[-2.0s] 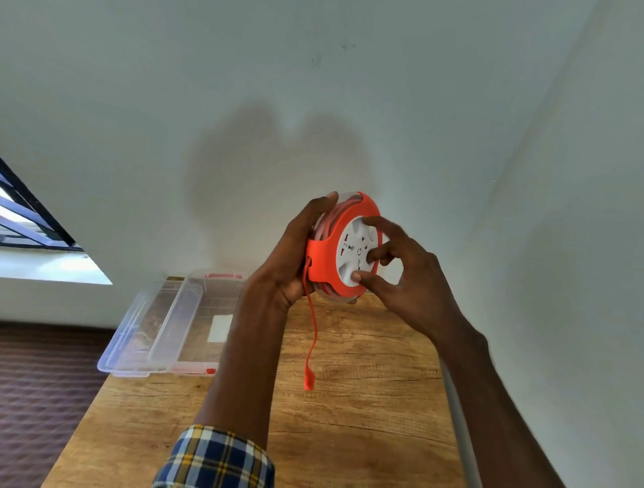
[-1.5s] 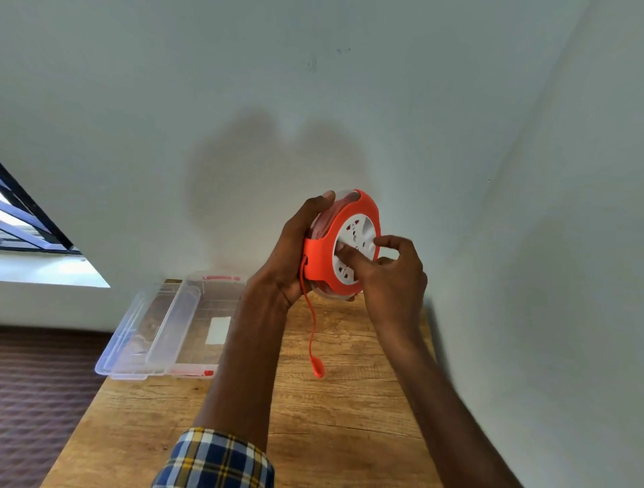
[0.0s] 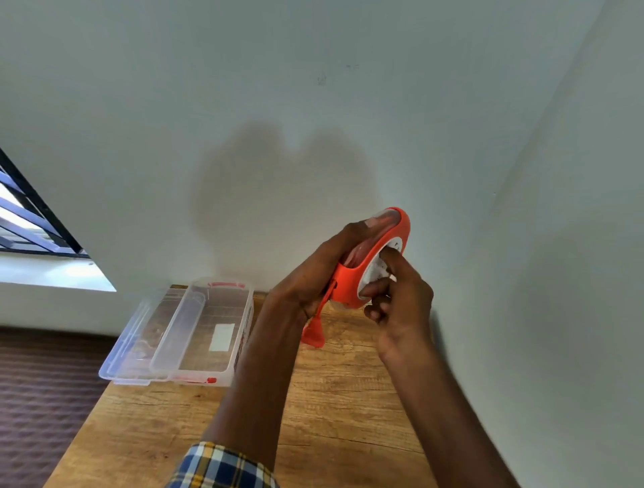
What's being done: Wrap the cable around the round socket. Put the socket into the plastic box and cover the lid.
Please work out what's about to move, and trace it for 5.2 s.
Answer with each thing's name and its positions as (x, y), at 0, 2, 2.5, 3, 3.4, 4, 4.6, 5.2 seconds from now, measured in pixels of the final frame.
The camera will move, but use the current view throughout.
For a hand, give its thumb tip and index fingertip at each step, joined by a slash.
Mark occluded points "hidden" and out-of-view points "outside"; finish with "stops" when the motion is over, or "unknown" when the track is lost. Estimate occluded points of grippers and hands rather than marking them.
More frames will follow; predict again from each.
orange and white round extension socket reel: (370, 257) (328, 289) (274, 334) (227, 315) (226, 319) (218, 346) (210, 327) (210, 338)
left hand: (374, 222)/(397, 242) (291, 273)/(313, 271) (258, 307)/(265, 312) (205, 299)/(218, 304) (201, 303)/(213, 306) (180, 355)/(182, 347) (162, 310)/(162, 310) (175, 319)/(175, 318)
right hand: (386, 250)/(376, 261) (343, 300)/(340, 301) (323, 301)/(316, 307) (250, 305)/(255, 297) (249, 306)/(250, 310) (225, 343)/(244, 311) (204, 315)/(224, 293) (209, 322)/(228, 303)

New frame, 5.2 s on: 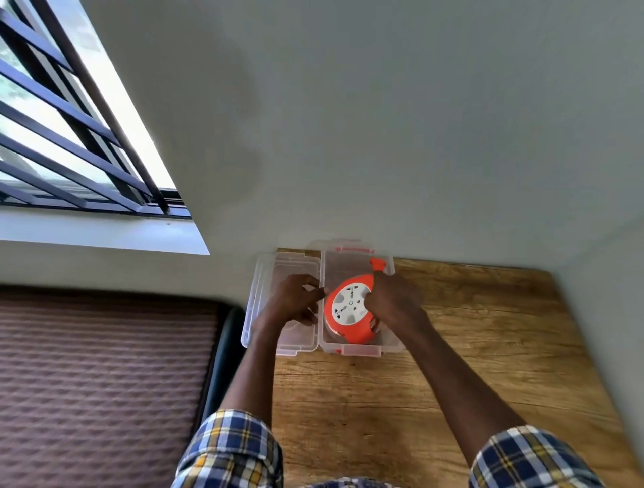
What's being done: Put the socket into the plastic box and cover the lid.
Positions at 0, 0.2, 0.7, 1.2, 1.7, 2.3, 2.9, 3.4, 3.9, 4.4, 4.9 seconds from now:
orange and white round extension socket reel: (353, 307) (354, 309) (359, 311) (359, 311) (359, 311) (384, 305) (423, 318) (423, 315) (420, 315) (414, 312) (414, 312)
clear plastic box with red latches: (359, 304) (359, 304) (359, 304) (359, 304) (359, 304) (396, 310) (445, 329) (441, 321) (436, 320) stops
clear plastic lid: (284, 302) (284, 302) (277, 297) (342, 267) (363, 284) (390, 293) (436, 313) (433, 307) (427, 309) (431, 308) (433, 309)
left hand: (326, 290)/(319, 288) (289, 285)/(286, 285) (259, 300)/(247, 304) (372, 288)/(362, 282) (337, 303)/(325, 299) (350, 303)/(343, 290) (393, 275)/(384, 273) (391, 290)/(384, 282) (388, 299)/(379, 293) (390, 305)/(380, 304) (389, 303)/(377, 300)
right hand: (367, 294)/(378, 272) (372, 282)/(374, 269) (272, 287)/(266, 288) (371, 253)/(370, 246) (396, 262)/(396, 256) (417, 295)/(418, 289) (504, 330)/(512, 326) (499, 318)/(502, 321) (482, 315)/(491, 296) (412, 326)/(422, 275) (413, 317)/(416, 284)

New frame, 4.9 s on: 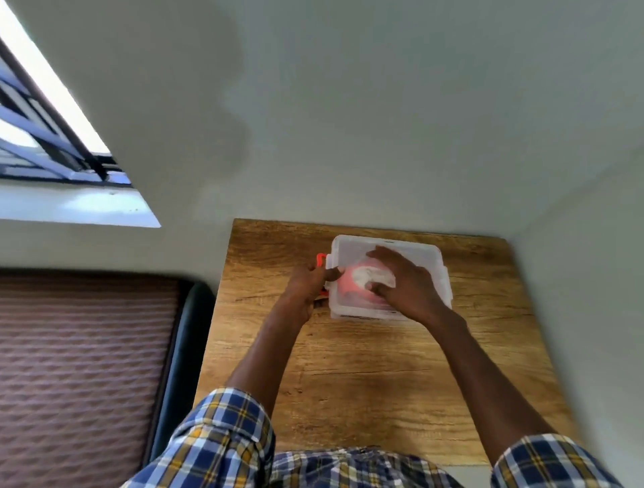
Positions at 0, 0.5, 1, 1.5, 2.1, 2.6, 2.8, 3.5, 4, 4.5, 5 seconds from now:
orange and white round extension socket reel: (368, 281) (374, 283) (377, 284) (377, 285) (376, 286) (373, 286) (374, 286) (397, 298) (397, 297) (384, 318) (381, 316)
clear plastic box with red latches: (387, 284) (388, 288) (392, 286) (393, 287) (396, 290) (387, 297) (388, 298) (395, 291) (397, 290) (394, 322) (394, 323)
clear plastic lid: (388, 277) (387, 279) (389, 278) (389, 279) (391, 281) (385, 287) (385, 288) (388, 283) (387, 283) (380, 314) (381, 314)
left hand: (344, 273)/(333, 270) (343, 271)/(328, 268) (339, 268)/(327, 271) (338, 269)/(330, 272) (337, 277)/(321, 280) (337, 277)/(326, 280) (335, 279)/(323, 275) (402, 275)/(396, 244) (444, 265)/(431, 265) (421, 254)/(426, 261) (404, 262)/(417, 262)
right hand: (367, 285)/(371, 253) (430, 273)/(433, 284) (439, 283)/(433, 283) (438, 283)/(433, 281) (375, 269)/(368, 237) (334, 264)/(317, 257) (335, 266)/(325, 258) (419, 271)/(440, 268) (443, 288)/(435, 305) (429, 294)/(438, 287) (433, 290)/(446, 295)

